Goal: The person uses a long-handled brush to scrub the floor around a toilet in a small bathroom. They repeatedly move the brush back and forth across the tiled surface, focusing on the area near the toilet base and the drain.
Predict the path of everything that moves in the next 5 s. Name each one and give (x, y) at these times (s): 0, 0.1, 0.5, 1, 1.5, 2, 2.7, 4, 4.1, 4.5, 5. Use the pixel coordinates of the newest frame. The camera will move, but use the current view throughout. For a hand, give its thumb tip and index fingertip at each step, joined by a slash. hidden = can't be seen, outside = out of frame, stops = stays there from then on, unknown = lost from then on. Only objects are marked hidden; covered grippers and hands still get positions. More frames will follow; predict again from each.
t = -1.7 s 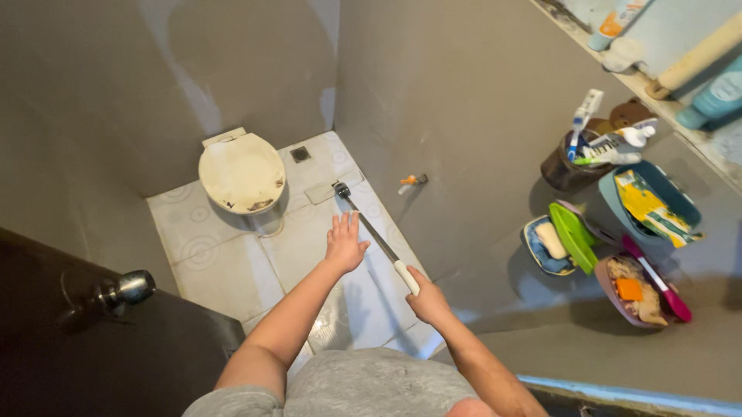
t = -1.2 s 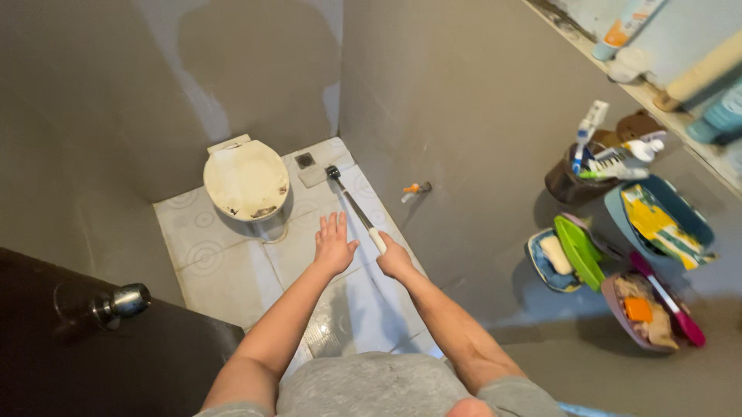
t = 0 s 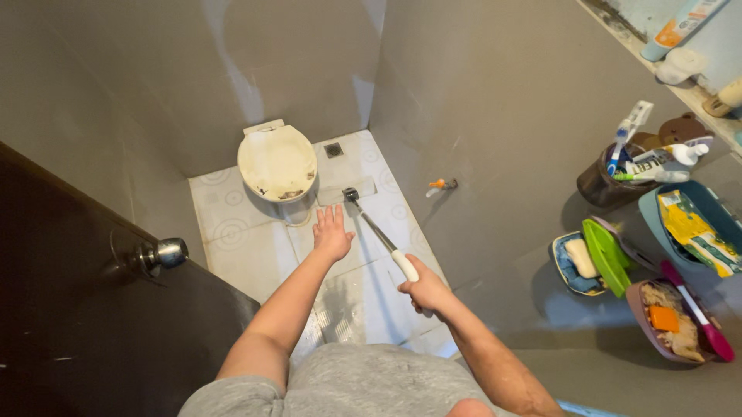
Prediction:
long-handled flat mop with white grip: (373, 226) (372, 221) (353, 188) (344, 166) (373, 228) (367, 230) (383, 250) (392, 240) (392, 243) (422, 294) (428, 315)
left hand: (352, 235)/(337, 205) (351, 235)/(335, 205) (334, 233)/(316, 205) (314, 230)/(294, 201) (358, 243)/(344, 209) (370, 252)/(354, 217) (370, 278)/(352, 243) (375, 290)/(351, 257) (377, 295)/(355, 260) (400, 308)/(381, 270) (414, 319)/(399, 280)
right hand: (401, 288)/(404, 254) (398, 279)/(402, 246) (370, 242)/(377, 214) (354, 210)/(363, 188) (401, 302)/(410, 272) (384, 293)/(392, 264) (405, 312)/(415, 281) (403, 285)/(414, 259) (406, 289)/(414, 265) (456, 366)/(461, 332) (455, 394)/(467, 358)

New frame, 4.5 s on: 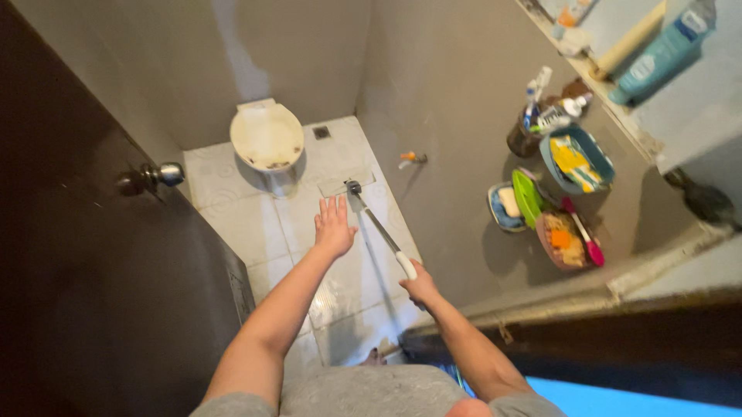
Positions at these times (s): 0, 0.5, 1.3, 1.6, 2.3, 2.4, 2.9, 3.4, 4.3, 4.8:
long-handled flat mop with white grip: (377, 225) (379, 239) (358, 199) (360, 235) (333, 193) (329, 188) (350, 232) (340, 228) (329, 242) (328, 265)
left hand: (355, 229)/(340, 196) (366, 239)/(354, 205) (326, 238)/(305, 208) (333, 241)/(312, 210) (325, 229)/(304, 199) (326, 230)/(305, 199) (323, 241)/(297, 210) (318, 240)/(293, 209) (305, 251)/(279, 220) (314, 253)/(286, 224)
right hand: (401, 282)/(409, 258) (398, 302)/(411, 275) (368, 250)/(373, 227) (388, 298)/(387, 269) (346, 236)/(347, 214) (340, 228)/(342, 206) (379, 287)/(377, 259) (364, 286)/(369, 258) (371, 304)/(359, 271) (404, 319)/(372, 293)

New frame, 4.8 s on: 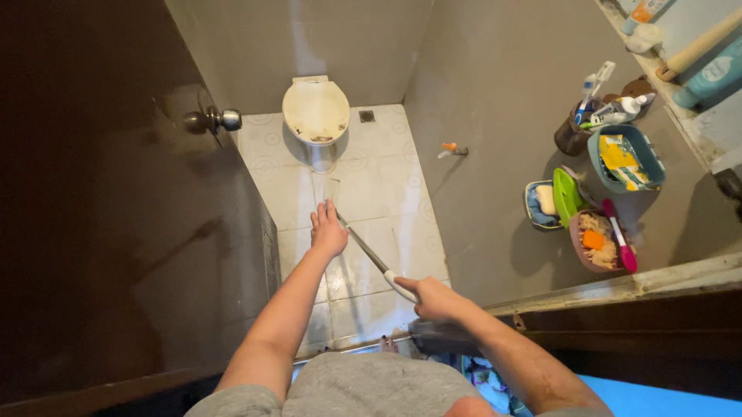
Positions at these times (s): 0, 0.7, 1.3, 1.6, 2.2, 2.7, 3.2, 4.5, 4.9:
long-handled flat mop with white grip: (361, 243) (350, 233) (311, 174) (302, 169) (318, 202) (301, 172) (289, 133) (291, 145) (310, 183)
left hand: (347, 232)/(326, 200) (342, 229)/(317, 199) (312, 221)/(284, 194) (300, 219)/(272, 194) (328, 215)/(306, 185) (316, 198)/(294, 168) (304, 168)/(281, 143) (306, 166)/(284, 140) (310, 181)/(287, 153)
right hand: (424, 307)/(397, 278) (402, 283)/(375, 262) (348, 220)/(340, 196) (337, 209)/(333, 189) (345, 247)/(349, 224) (327, 211)/(333, 192) (313, 171)/(319, 153) (314, 189)/(322, 171) (322, 218)/(331, 199)

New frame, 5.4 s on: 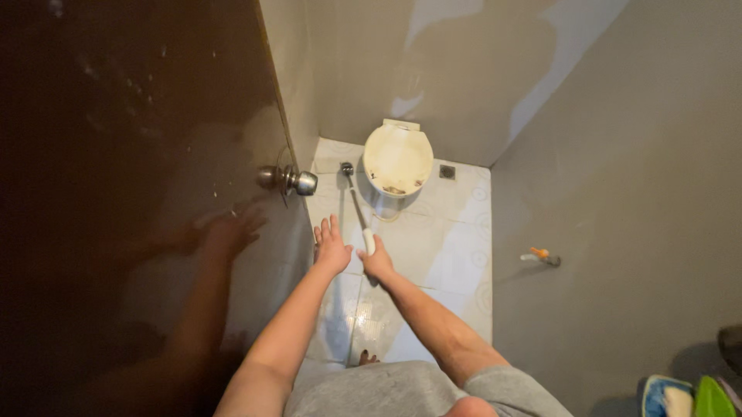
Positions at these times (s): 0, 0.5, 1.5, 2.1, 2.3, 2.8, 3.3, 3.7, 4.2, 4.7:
long-handled flat mop with white grip: (357, 205) (357, 178) (373, 239) (358, 180) (360, 172) (365, 203) (372, 235) (371, 198) (368, 184) (369, 228)
left hand: (351, 248)/(330, 215) (340, 243)/(318, 211) (366, 256)/(350, 220) (350, 232)/(330, 199) (348, 231)/(327, 200) (356, 239)/(337, 206) (377, 247)/(363, 210) (368, 235)/(355, 207) (361, 241)/(347, 213) (366, 247)/(348, 220)
right hand: (358, 250)/(375, 232) (356, 211)/(364, 204) (386, 312)/(404, 276) (360, 231)/(375, 204) (358, 213)/(374, 189) (377, 261)/(390, 234) (381, 302)/(398, 269) (378, 252)/(391, 224) (376, 231)/(383, 207) (379, 297)/(394, 265)

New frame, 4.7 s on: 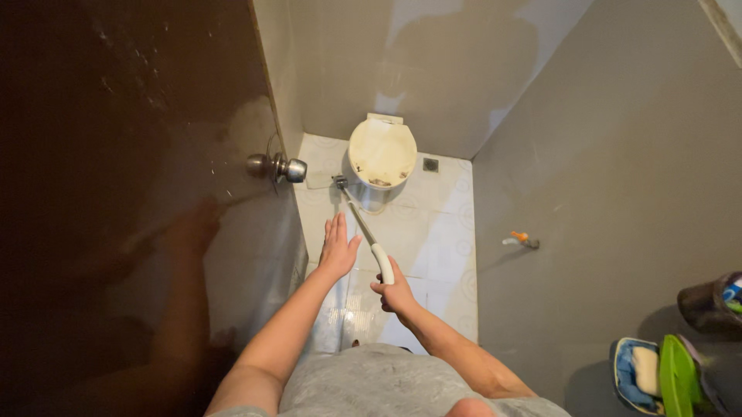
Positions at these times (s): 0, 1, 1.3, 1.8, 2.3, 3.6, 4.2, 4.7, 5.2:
long-handled flat mop with white grip: (361, 220) (353, 172) (354, 187) (358, 227) (348, 193) (344, 302) (350, 279) (368, 298) (435, 366)
left hand: (358, 239)/(340, 214) (352, 226)/(333, 202) (356, 230)/(338, 205) (384, 256)/(371, 226) (358, 240)/(342, 215) (378, 323)/(362, 289) (360, 313)/(338, 284) (406, 334)/(389, 300) (435, 368)/(422, 328)
right hand: (373, 286)/(386, 255) (358, 210)/(365, 193) (364, 234)/(369, 224) (378, 295)/(384, 297) (357, 238)/(359, 239) (371, 399)/(379, 393) (360, 349)/(366, 335) (417, 393)/(418, 369) outside

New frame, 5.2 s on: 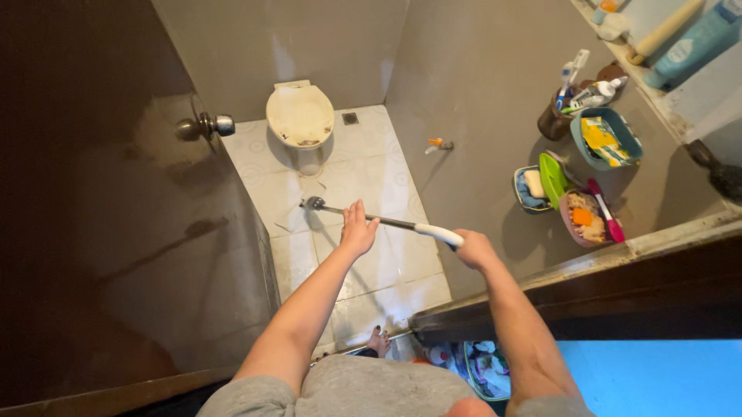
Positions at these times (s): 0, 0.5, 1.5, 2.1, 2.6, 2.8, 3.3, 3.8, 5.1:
long-handled flat mop with white grip: (378, 220) (381, 250) (369, 206) (376, 209) (377, 169) (382, 168) (406, 208) (394, 193) (383, 191)
left hand: (378, 220)/(358, 199) (388, 223)/(370, 202) (376, 223)/(358, 202) (377, 221)/(358, 201) (349, 205)/(328, 190) (347, 205)/(326, 189) (390, 209)/(372, 190) (374, 208)/(355, 190) (372, 211)/(352, 195)
right hand: (457, 245)/(449, 237) (426, 312)/(427, 286) (397, 245)/(398, 245) (384, 259)/(385, 257) (378, 202)/(385, 201) (388, 204)/(396, 202) (423, 270)/(437, 256) (386, 232)/(407, 217) (396, 236)/(408, 223)

